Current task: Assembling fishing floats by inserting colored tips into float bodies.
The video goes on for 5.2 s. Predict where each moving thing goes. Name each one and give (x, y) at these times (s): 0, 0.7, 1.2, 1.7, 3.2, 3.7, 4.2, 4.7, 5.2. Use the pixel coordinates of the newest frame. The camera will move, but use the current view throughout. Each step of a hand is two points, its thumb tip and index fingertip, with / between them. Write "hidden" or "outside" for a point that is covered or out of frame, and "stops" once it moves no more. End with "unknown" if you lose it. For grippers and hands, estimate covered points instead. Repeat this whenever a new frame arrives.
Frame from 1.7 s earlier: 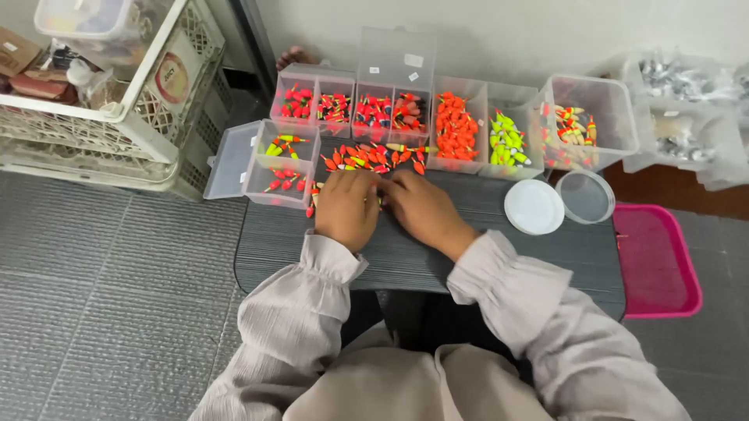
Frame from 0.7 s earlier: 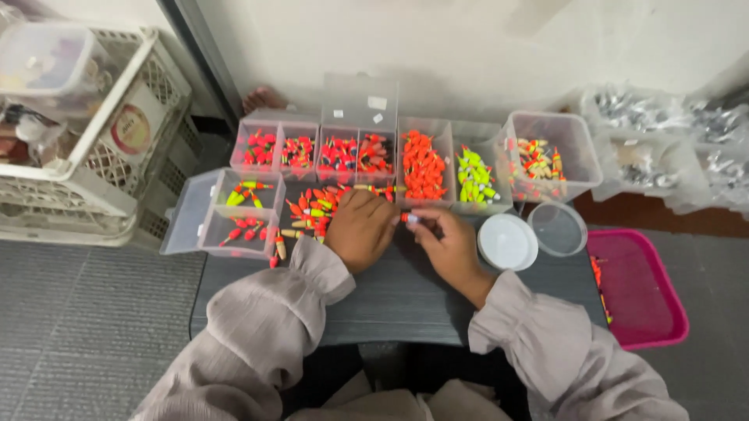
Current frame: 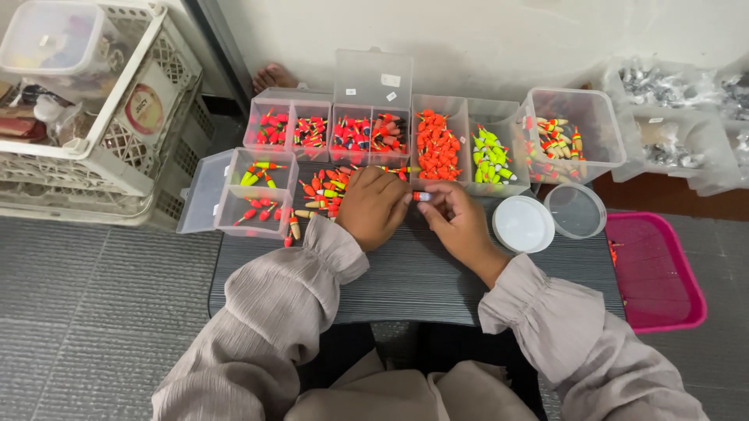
red and white fishing float: (421, 196) (420, 198) (417, 200) (418, 201) (564, 212) stops
left hand: (410, 195)/(408, 190) (410, 195)/(408, 191) (409, 194)/(407, 191) (411, 194)/(408, 193) (405, 224)/(401, 211) (411, 215)/(404, 221) (406, 213)/(408, 216) (405, 217)/(406, 209) (403, 215)/(407, 206)
right hand: (422, 206)/(426, 187) (419, 208)/(425, 185) (421, 203)/(419, 197) (424, 205)/(422, 201) (420, 228)/(414, 209) (425, 218)/(417, 218) (424, 215)/(419, 218) stops

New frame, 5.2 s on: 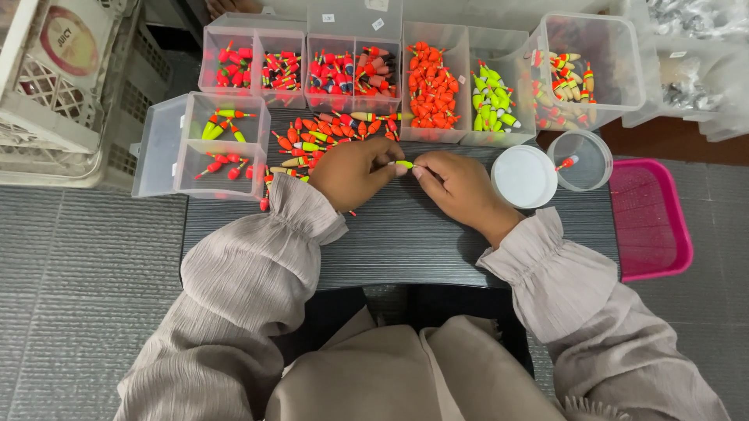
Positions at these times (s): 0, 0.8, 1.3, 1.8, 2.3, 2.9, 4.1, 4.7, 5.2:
tan float with orange and yellow bands: hidden (346, 208) (346, 208) (346, 208) (346, 208) (397, 153) (393, 143) stops
left hand: (396, 170)/(400, 160) (398, 165)/(400, 163) (395, 171)/(398, 163) (396, 176)/(399, 161) (362, 130)/(369, 111) (399, 147)/(398, 148) (390, 143)/(388, 141) (384, 129)/(387, 136) (382, 124)/(389, 144)
right hand: (417, 164)/(414, 171) (415, 169)/(412, 168) (417, 165)/(408, 160) (415, 165)/(409, 165) (454, 141)/(459, 137) (410, 161)/(411, 151) (414, 140)/(411, 148) (413, 140)/(405, 145) (406, 143)/(398, 140)

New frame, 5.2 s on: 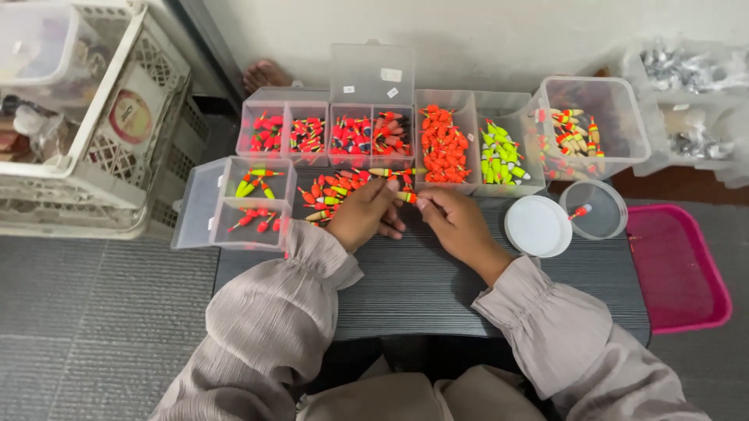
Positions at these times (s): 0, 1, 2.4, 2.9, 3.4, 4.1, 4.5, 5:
tan float with orange and yellow bands: (405, 196) (564, 117) hidden hidden hidden hidden hidden hidden
left hand: (394, 183)/(402, 200) (381, 174)/(388, 168) (397, 190)/(393, 200) stops
right hand: (418, 200)/(410, 197) (575, 138)/(566, 136) (403, 215)/(401, 196) (404, 210)/(403, 195) (398, 211)/(403, 192) (398, 215)/(405, 194) (400, 214)/(405, 198) (400, 212)/(406, 201)

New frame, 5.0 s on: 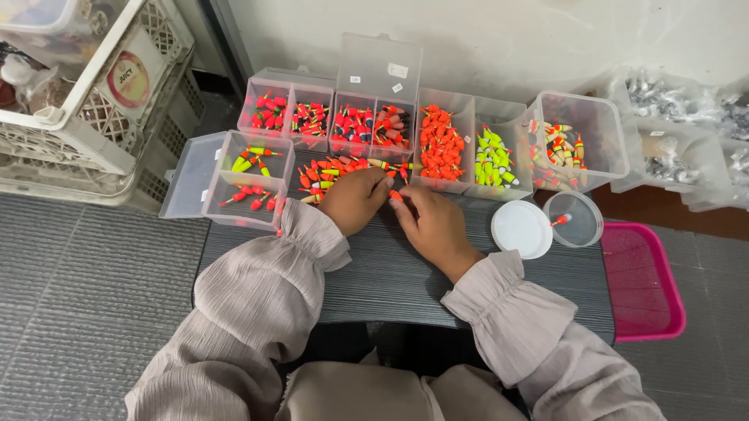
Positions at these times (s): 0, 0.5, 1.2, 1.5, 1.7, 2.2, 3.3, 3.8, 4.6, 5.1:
orange fishing float: (396, 195) (412, 181) hidden hidden hidden hidden hidden hidden hidden hidden
orange fishing float: hidden hidden (397, 191) (401, 187) (402, 188) (404, 187) (409, 186) (427, 173) hidden hidden
left hand: (389, 181)/(387, 192) (389, 173)/(386, 174) (387, 189)/(384, 184) (390, 185)/(389, 183) (393, 183)/(392, 182) (395, 183)/(390, 186) (400, 185)/(398, 185) (364, 179)/(362, 175) (390, 196)/(384, 190) (396, 188)/(397, 186)
right hand: (393, 203)/(400, 192) (408, 189)/(416, 178) (398, 200)/(403, 187) (403, 195)/(406, 180) (399, 198)/(406, 180) (400, 194)/(408, 181) (405, 193)/(410, 180) (419, 183)/(423, 164) (402, 198)/(403, 186) (409, 193)/(410, 185)

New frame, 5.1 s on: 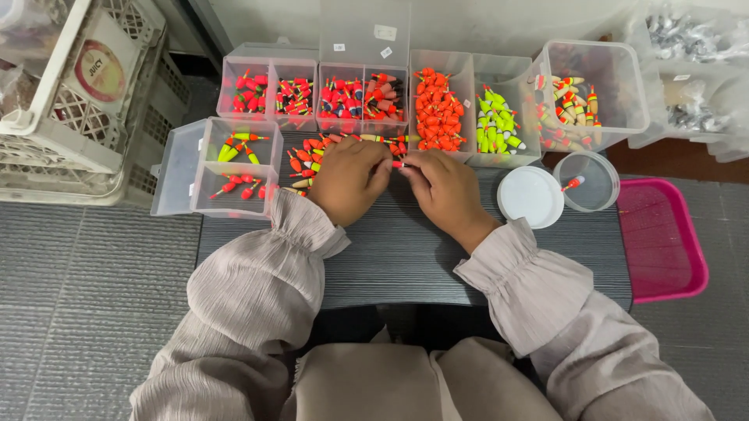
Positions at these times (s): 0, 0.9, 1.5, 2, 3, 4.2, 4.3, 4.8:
yellow and white fishing float: hidden hidden hidden hidden (330, 207) (424, 183) stops
left hand: (390, 164)/(391, 163) (391, 165)/(392, 165) (392, 161)/(392, 163) (391, 160)/(392, 158) (235, 122)/(234, 104) (408, 179)/(409, 187) stops
right hand: (404, 169)/(404, 160) (403, 168)/(405, 163) (404, 168)/(405, 159) (402, 170)/(404, 157) (335, 221)/(338, 203) (426, 192)/(431, 172) (427, 188)/(429, 175) (427, 186)/(427, 178)

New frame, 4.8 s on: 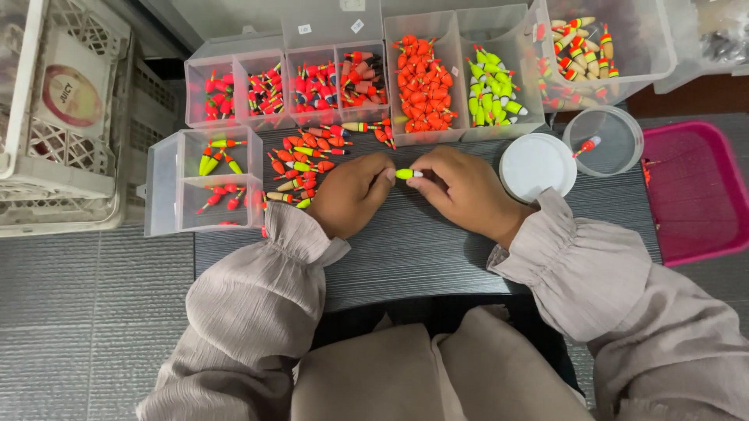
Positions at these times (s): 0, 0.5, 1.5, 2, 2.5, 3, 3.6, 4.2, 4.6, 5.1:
left hand: (390, 168)/(394, 177) (389, 168)/(395, 179) (390, 169)/(396, 179) (391, 169)/(394, 180) (365, 163)/(380, 132) (371, 155)/(377, 143) (397, 173)/(393, 160) (400, 167)/(401, 168) (402, 173)/(401, 166) (399, 177)/(400, 160)
right hand: (412, 176)/(412, 167) (411, 180)/(413, 160) (411, 180)/(413, 169) (414, 176)/(414, 171) (483, 108)/(511, 78) (419, 166)/(416, 146) (407, 175)/(406, 162) stops

